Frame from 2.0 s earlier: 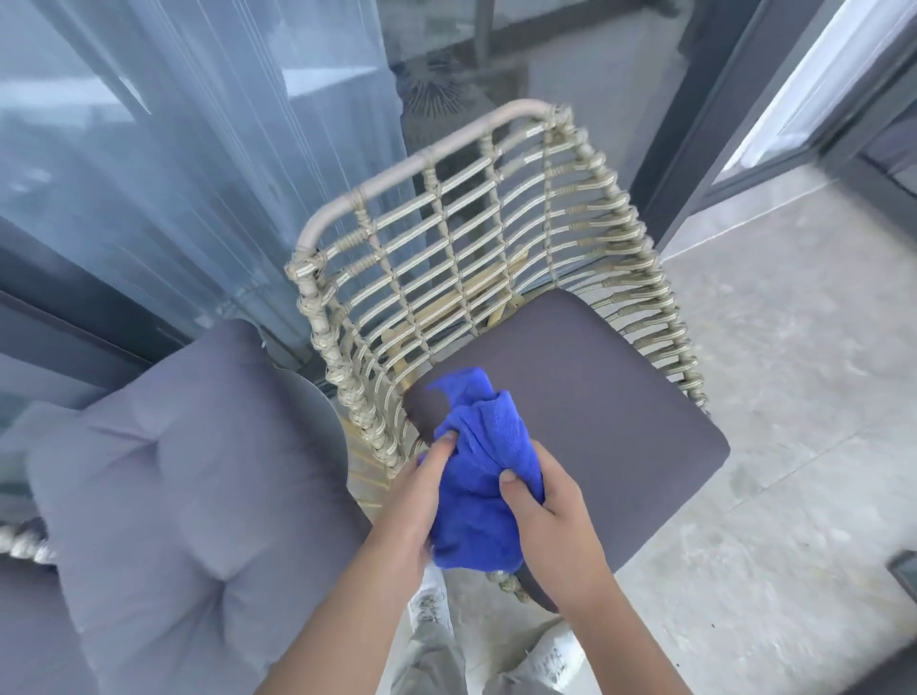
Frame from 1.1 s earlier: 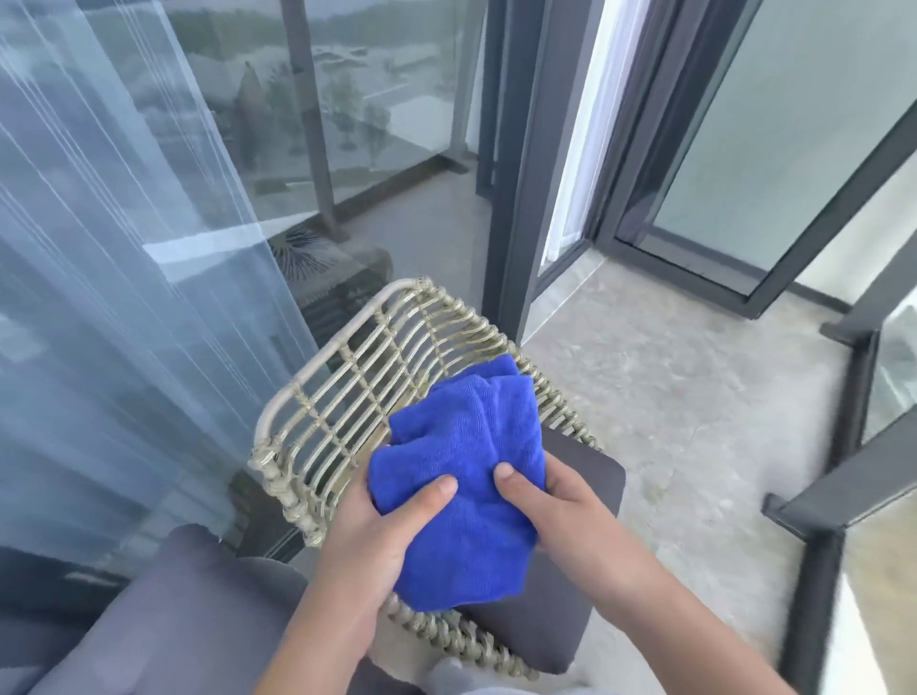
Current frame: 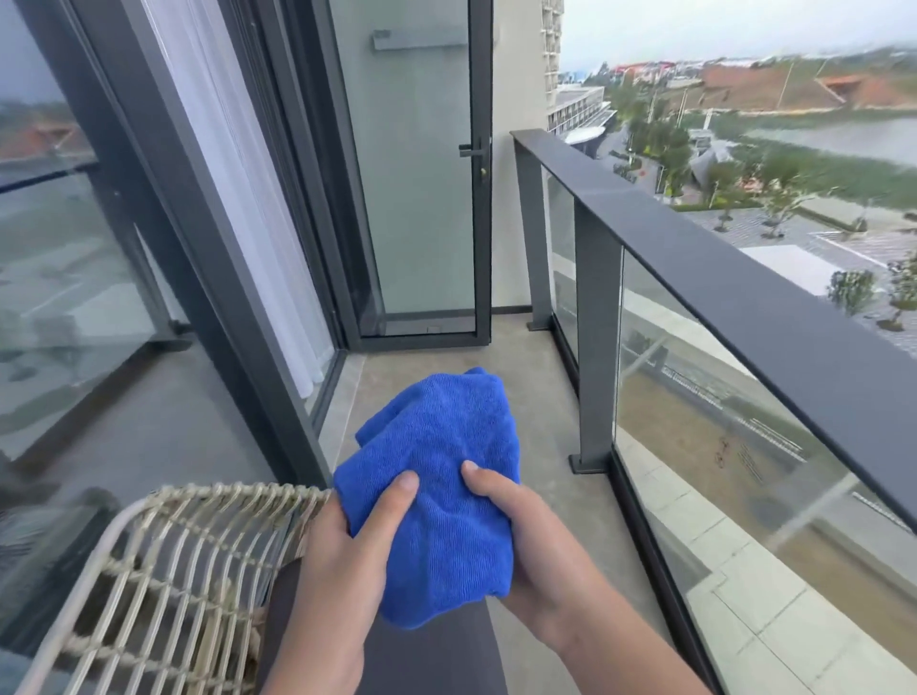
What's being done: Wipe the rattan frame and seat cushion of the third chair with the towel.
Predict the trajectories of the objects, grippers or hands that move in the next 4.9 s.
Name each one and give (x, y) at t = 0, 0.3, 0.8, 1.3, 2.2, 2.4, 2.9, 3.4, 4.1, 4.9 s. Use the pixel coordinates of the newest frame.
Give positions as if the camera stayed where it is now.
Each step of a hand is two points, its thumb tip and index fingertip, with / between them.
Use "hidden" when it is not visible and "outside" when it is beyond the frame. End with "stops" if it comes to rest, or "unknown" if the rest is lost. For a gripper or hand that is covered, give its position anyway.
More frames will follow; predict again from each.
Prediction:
blue towel: (434, 494) (505, 440) (598, 415) (410, 421) (303, 393) (304, 387) (342, 399) (330, 305) (290, 302) (175, 368)
rattan chair with gray seat cushion: (251, 609) (251, 609) (251, 609) (251, 609) (251, 609) (251, 609) (251, 609) (251, 609) (251, 609) (223, 561)
left hand: (437, 475)/(414, 459) (502, 426)/(479, 404) (610, 404)/(578, 393) (408, 402)/(381, 404) (305, 375)/(286, 397) (300, 369)/(286, 389) (320, 392)/(310, 409) (318, 294)/(310, 310) (280, 300)/(274, 311) (134, 487)/(134, 501)
right hand: (459, 468)/(424, 471) (533, 417)/(500, 414) (621, 397)/(591, 397) (422, 390)/(400, 408) (296, 370)/(276, 398) (293, 364)/(272, 396) (329, 375)/(312, 401) (322, 293)/(312, 309) (283, 294)/(275, 306) (167, 362)/(164, 373)

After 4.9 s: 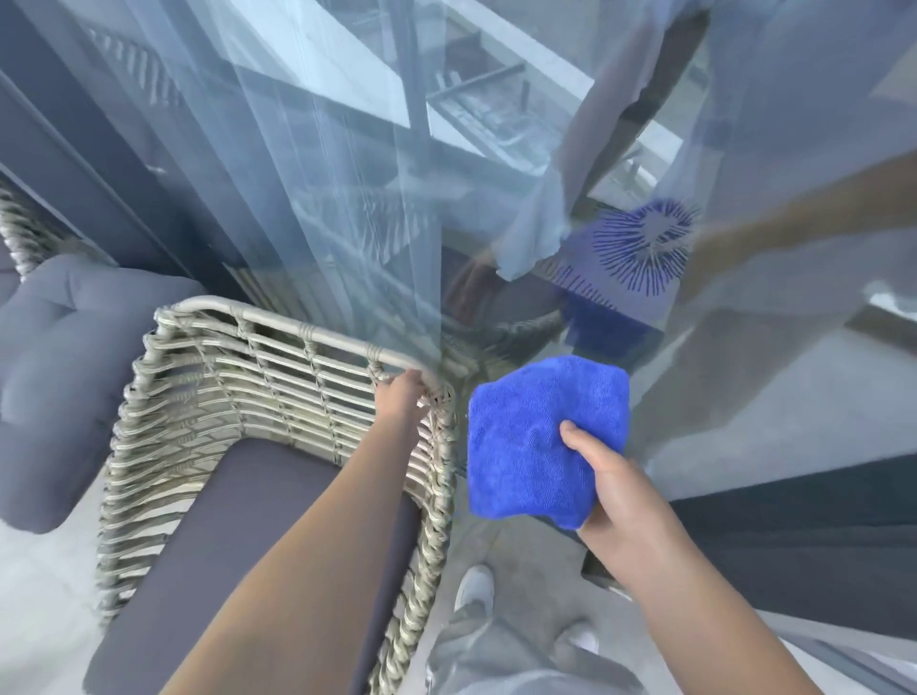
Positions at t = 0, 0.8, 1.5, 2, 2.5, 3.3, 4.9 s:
blue towel: (545, 440) (614, 495) (707, 640) outside outside (532, 642) (405, 574)
rattan chair with gray seat cushion: (272, 473) (285, 497) (311, 598) outside outside outside outside
left hand: (427, 378)/(424, 378) (428, 392)/(431, 397) (483, 582)/(483, 575) outside outside (404, 577)/(404, 602) (391, 551)/(402, 579)
right hand: (554, 428)/(543, 419) (627, 479)/(608, 466) (717, 624)/(692, 609) outside outside (537, 623)/(529, 630) (392, 560)/(384, 569)

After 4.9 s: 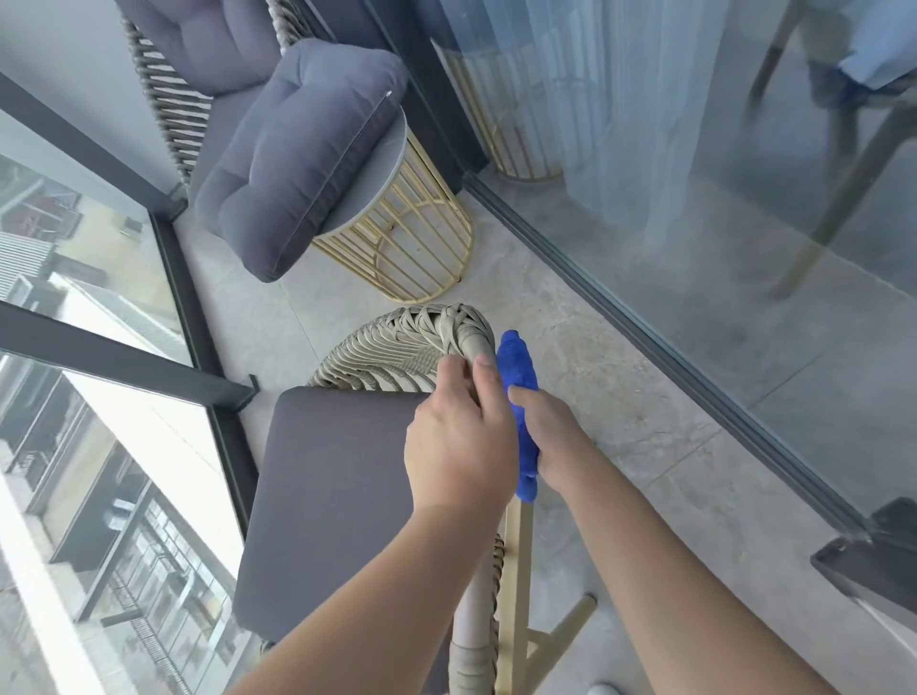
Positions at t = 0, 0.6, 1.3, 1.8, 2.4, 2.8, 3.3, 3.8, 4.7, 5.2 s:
blue towel: (520, 416) (524, 385) (507, 394) (516, 415) (536, 412) (589, 479) (528, 459) (525, 465) (556, 557) (561, 526)
rattan chair with gray seat cushion: (380, 480) (379, 483) (381, 472) (380, 467) (375, 489) (368, 524) (387, 544) (381, 532) (378, 582) (380, 579)
left hand: (478, 352)/(487, 398) (482, 353)/(487, 393) (475, 356)/(485, 398) (479, 352)/(488, 398) (479, 343)/(484, 394) (473, 360)/(475, 395) (502, 464)/(491, 490) (497, 457)/(486, 486) (496, 455)/(485, 482) (495, 457)/(484, 479)
right hand: (506, 390)/(497, 399) (508, 402)/(486, 374) (494, 398)/(488, 413) (502, 385)/(491, 394) (531, 406)/(504, 384) (590, 458)/(579, 450) (498, 473)/(492, 476) (491, 482)/(486, 497) (554, 544)/(520, 529) (569, 508)/(560, 502)

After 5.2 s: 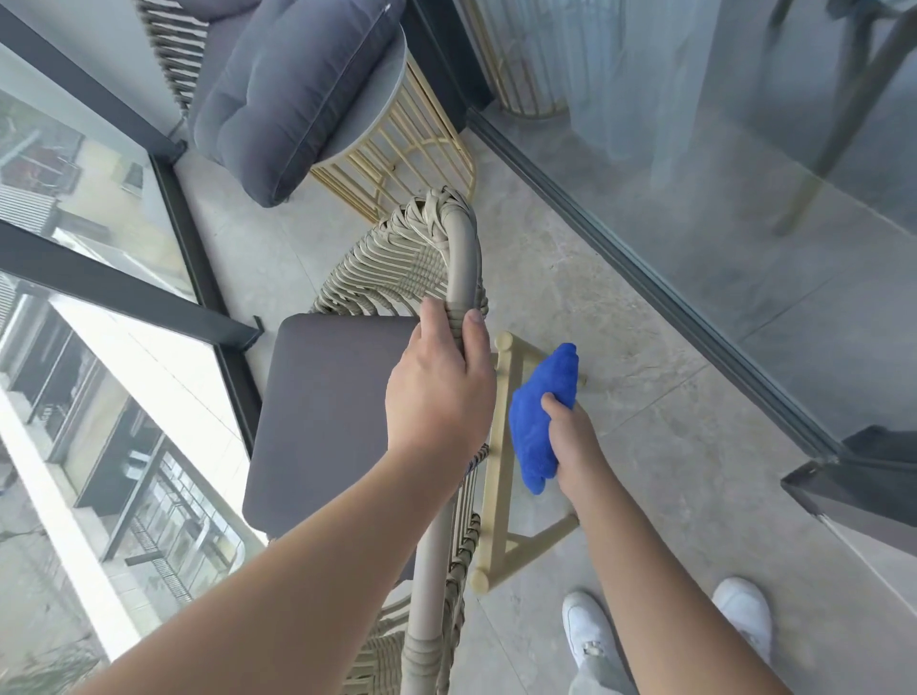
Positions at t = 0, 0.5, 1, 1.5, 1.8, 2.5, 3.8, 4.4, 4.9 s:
blue towel: (539, 416) (516, 376) (507, 379) (538, 404) (556, 452) (492, 480) (508, 555) (509, 499) (507, 451)
rattan chair with gray seat cushion: (365, 408) (361, 394) (363, 404) (367, 416) (369, 417) (362, 417) (346, 520) (344, 514) (341, 500)
left hand: (469, 309)/(460, 334) (471, 316)/(464, 339) (469, 312)/(462, 335) (471, 310)/(461, 336) (474, 313)/(459, 342) (475, 308)/(460, 332) (438, 447)/(452, 469) (438, 510)/(429, 577) (439, 506)/(429, 565)
right hand: (546, 397)/(540, 398) (489, 395)/(485, 405) (483, 375)/(473, 382) (547, 392)/(524, 377) (564, 438)/(557, 434) (486, 475)/(490, 473) (513, 533)/(482, 532) (502, 482)/(498, 485) (475, 474)/(482, 489)

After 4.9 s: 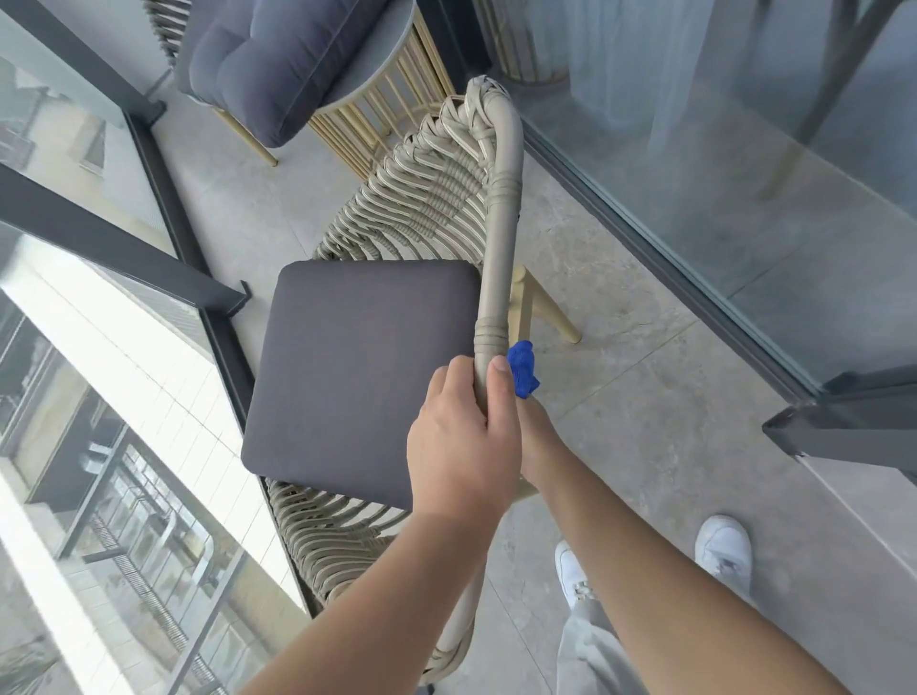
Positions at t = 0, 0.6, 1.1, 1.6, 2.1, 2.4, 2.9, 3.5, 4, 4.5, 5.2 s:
blue towel: (523, 373) (532, 395) (595, 421) (557, 459) (537, 422) (544, 416) (571, 449) (593, 459) (548, 431) (557, 422) (600, 470)
rattan chair with gray seat cushion: (398, 351) (402, 367) (409, 368) (456, 354) (452, 329) (439, 333) (437, 345) (444, 338) (447, 334) (433, 330) (433, 354)
left hand: (493, 360)/(486, 410) (490, 359)/(483, 411) (509, 322)/(508, 359) (535, 389)/(550, 433) (543, 392)/(549, 431) (534, 388)/(547, 424) (537, 393)/(547, 433) (539, 396)/(543, 429) (542, 395)/(545, 436) (542, 393)/(545, 426) (540, 383)/(548, 432)
right hand: (491, 396)/(499, 409) (509, 396)/(483, 390) (594, 407)/(578, 397) (562, 441)/(553, 446) (507, 436)/(511, 452) (516, 433)/(522, 451) (551, 456)/(533, 450) (599, 444)/(575, 442) (536, 439)/(529, 446) (524, 442)/(522, 453) (587, 458)/(556, 443)

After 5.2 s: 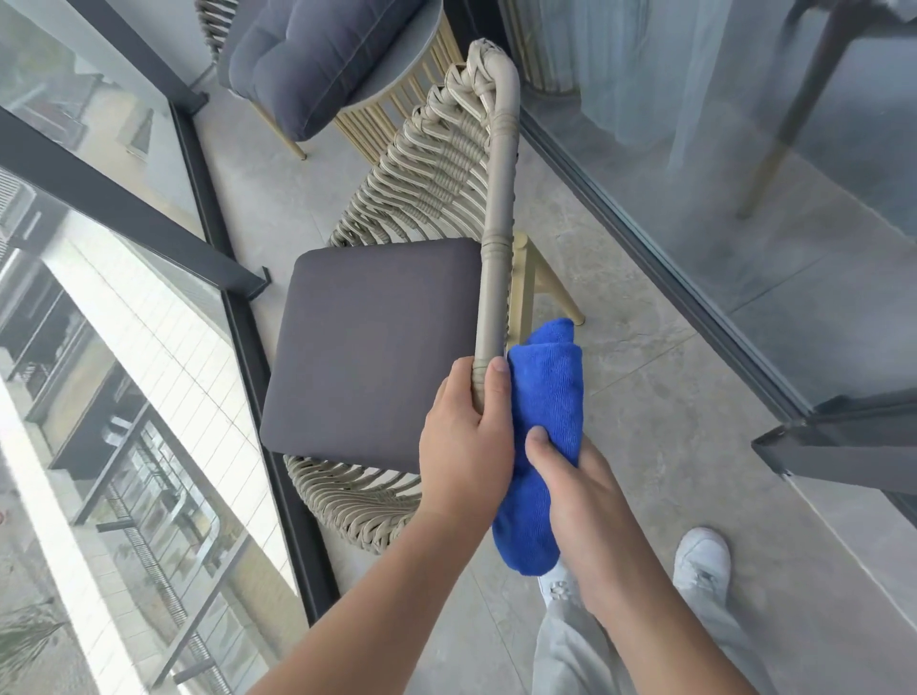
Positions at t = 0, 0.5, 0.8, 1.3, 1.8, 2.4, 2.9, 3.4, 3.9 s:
blue towel: (539, 437) (604, 329) (684, 268) (582, 416) (557, 412) (587, 401) (611, 400) (597, 430) (665, 444)
rattan chair with gray seat cushion: (404, 324) (438, 298) (467, 237) (502, 247) (499, 222) (505, 233) (504, 244) (490, 272) (487, 271)
left hand: (496, 357)/(499, 402) (550, 246)/(562, 282) (593, 147)/(573, 171) (621, 202)/(616, 209) (622, 198)/(609, 203) (615, 201)/(606, 205) (618, 197)/(606, 199) (552, 372)/(553, 376) (536, 407)/(521, 401)
right hand: (529, 426)/(503, 410) (596, 307)/(570, 308) (695, 251)/(678, 261) (597, 404)/(587, 407) (567, 388)/(552, 386) (608, 377)/(579, 368) (638, 384)/(606, 374) (632, 426)/(612, 413) (687, 446)/(675, 435)

